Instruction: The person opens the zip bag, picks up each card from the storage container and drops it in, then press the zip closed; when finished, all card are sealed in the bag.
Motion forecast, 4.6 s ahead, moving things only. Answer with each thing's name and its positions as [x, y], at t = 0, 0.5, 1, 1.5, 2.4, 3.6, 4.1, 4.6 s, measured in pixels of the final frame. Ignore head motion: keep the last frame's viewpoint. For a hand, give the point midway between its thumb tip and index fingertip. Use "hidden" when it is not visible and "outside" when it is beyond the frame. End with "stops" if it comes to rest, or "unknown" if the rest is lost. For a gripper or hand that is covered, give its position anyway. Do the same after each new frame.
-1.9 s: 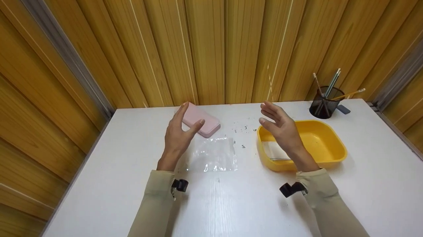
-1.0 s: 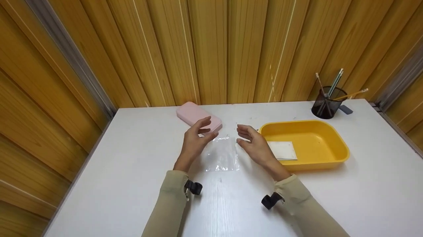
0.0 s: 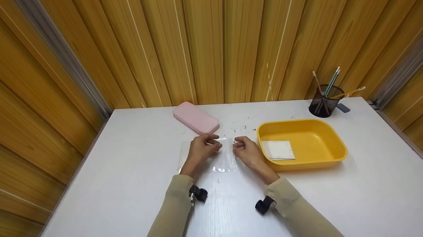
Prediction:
clear plastic zip bag: [210, 157] [209, 158] [209, 159] [210, 157] [213, 151] [213, 134] stops
left hand: [222, 144] [226, 146] [225, 145] [226, 144] [227, 142] [228, 140] stops
right hand: [238, 147] [231, 149] [229, 149] [230, 149] [230, 146] [231, 143] stops

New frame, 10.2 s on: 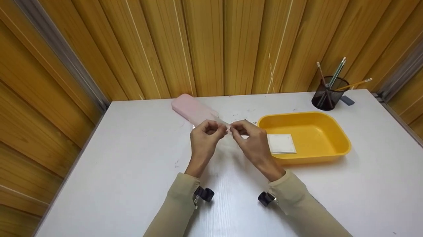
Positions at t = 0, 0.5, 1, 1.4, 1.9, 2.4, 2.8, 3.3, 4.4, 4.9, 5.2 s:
clear plastic zip bag: [213, 119] [221, 122] [222, 119] [227, 118] [225, 118] [222, 124] [224, 119] [226, 114] [220, 120] [223, 124] [222, 133]
left hand: [227, 129] [222, 131] [226, 130] [219, 129] [215, 128] [215, 122] [215, 123] [214, 122] [214, 117] [217, 120] [220, 121]
right hand: [234, 130] [243, 128] [245, 128] [252, 126] [250, 124] [241, 126] [248, 124] [254, 124] [240, 126] [241, 126] [238, 128]

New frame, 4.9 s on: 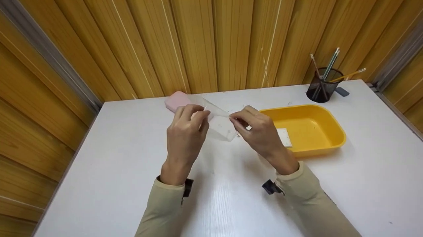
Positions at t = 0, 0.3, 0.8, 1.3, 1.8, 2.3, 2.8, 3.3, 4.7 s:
clear plastic zip bag: [215, 121] [215, 131] [211, 138] [210, 138] [210, 132] [211, 130] [208, 129] stops
white card: [282, 138] [282, 138] [282, 138] [282, 138] [282, 138] [282, 138] [282, 138] [268, 138] [265, 121]
left hand: [209, 117] [212, 118] [210, 118] [212, 120] [209, 111] [209, 106] [202, 105] stops
right hand: [235, 122] [231, 125] [230, 124] [229, 121] [248, 107] [278, 108] [282, 128] [285, 135] [296, 114]

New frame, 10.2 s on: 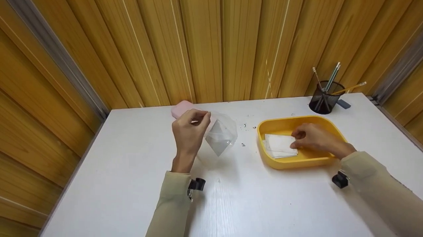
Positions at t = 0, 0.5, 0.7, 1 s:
white card: [281, 144] [279, 144] [277, 141] [277, 125]
right hand: [295, 144] [297, 138] [297, 132] [297, 116]

